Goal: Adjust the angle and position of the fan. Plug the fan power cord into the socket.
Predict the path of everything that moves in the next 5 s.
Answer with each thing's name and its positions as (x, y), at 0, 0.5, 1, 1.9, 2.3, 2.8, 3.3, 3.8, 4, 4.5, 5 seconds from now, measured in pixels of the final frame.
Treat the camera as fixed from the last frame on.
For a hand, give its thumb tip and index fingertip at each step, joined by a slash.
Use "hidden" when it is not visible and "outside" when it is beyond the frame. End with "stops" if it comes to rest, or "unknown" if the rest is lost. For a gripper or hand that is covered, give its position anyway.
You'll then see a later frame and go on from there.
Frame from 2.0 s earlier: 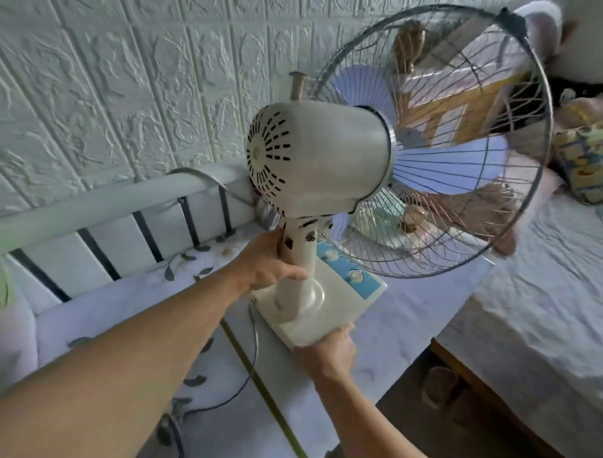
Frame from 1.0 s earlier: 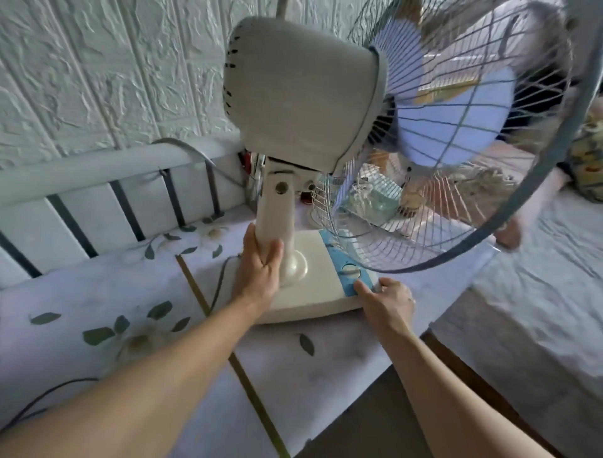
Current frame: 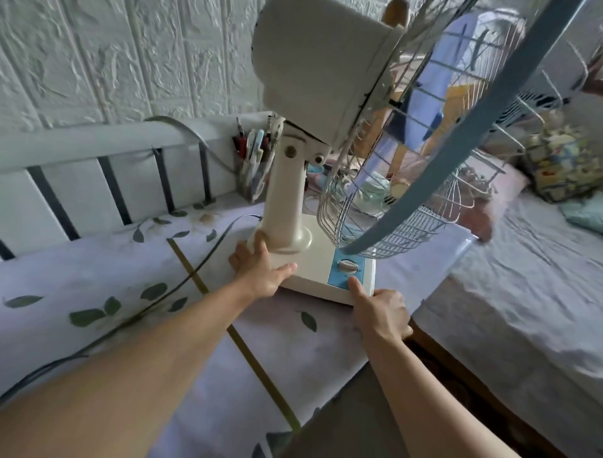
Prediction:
gray fan power cord with plug: (141, 314) (141, 314) (141, 314) (141, 314) (186, 265) outside hidden hidden hidden hidden hidden
left hand: (293, 261)/(259, 227) (298, 266)/(259, 226) (297, 266)/(259, 224) (233, 252)/(206, 213) (186, 266)/(194, 276) outside unknown
right hand: (354, 274)/(366, 302) (355, 273)/(367, 302) (353, 274)/(367, 301) (281, 294)/(321, 286) (250, 290)/(281, 281) (86, 284)/(82, 216) outside unknown

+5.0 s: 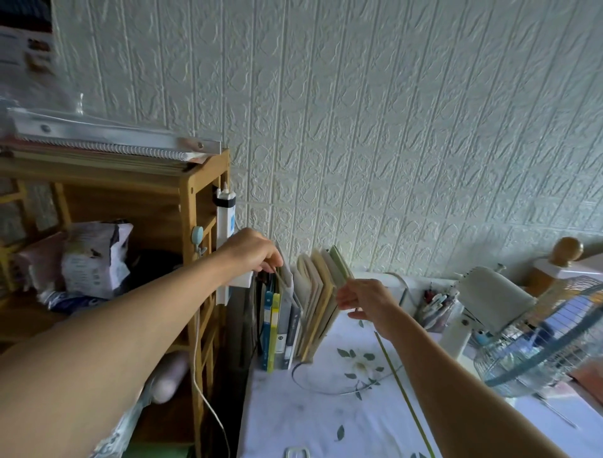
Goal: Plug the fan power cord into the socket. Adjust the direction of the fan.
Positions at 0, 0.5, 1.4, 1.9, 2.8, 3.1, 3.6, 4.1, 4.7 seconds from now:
gray fan power cord with plug: (283, 257) (291, 237) (289, 242) (291, 256) (288, 263) stops
left hand: (273, 255)/(282, 264) (269, 236)/(277, 215) (264, 259)/(269, 257) (264, 275)/(273, 262) (307, 356)/(312, 325) (397, 389)/(391, 350) outside/(532, 427) outside outside
right hand: (346, 280)/(335, 296) (304, 252)/(311, 231) (310, 250)/(308, 258) (325, 256)/(316, 248) (385, 361)/(384, 325) (475, 411)/(469, 370) outside outside outside

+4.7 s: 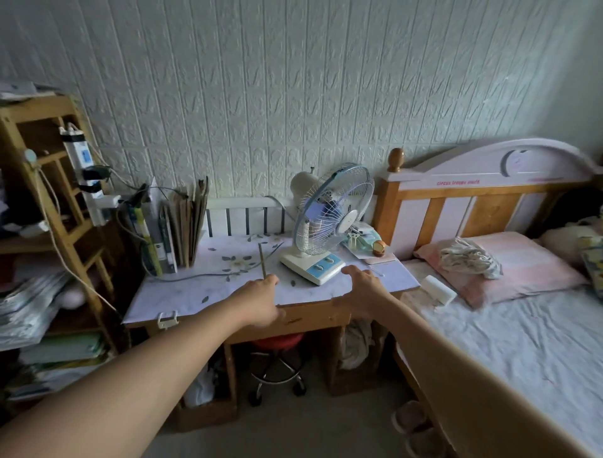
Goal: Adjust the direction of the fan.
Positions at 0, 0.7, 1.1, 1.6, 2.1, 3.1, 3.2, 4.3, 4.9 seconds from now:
left hand: (286, 310)/(277, 274) (315, 336)/(291, 302) (328, 321)/(302, 280) (333, 313)/(307, 269) (330, 300)/(302, 257) (259, 254)/(258, 233) (261, 251)/(260, 230) (270, 228)/(280, 215) (300, 225)/(303, 216)
right hand: (329, 301)/(342, 267) (367, 317)/(371, 278) (375, 308)/(381, 268) (373, 305)/(381, 261) (375, 299)/(384, 252) (272, 251)/(306, 228) (271, 248)/(306, 226) (279, 226)/(313, 232) (298, 228)/(327, 236)

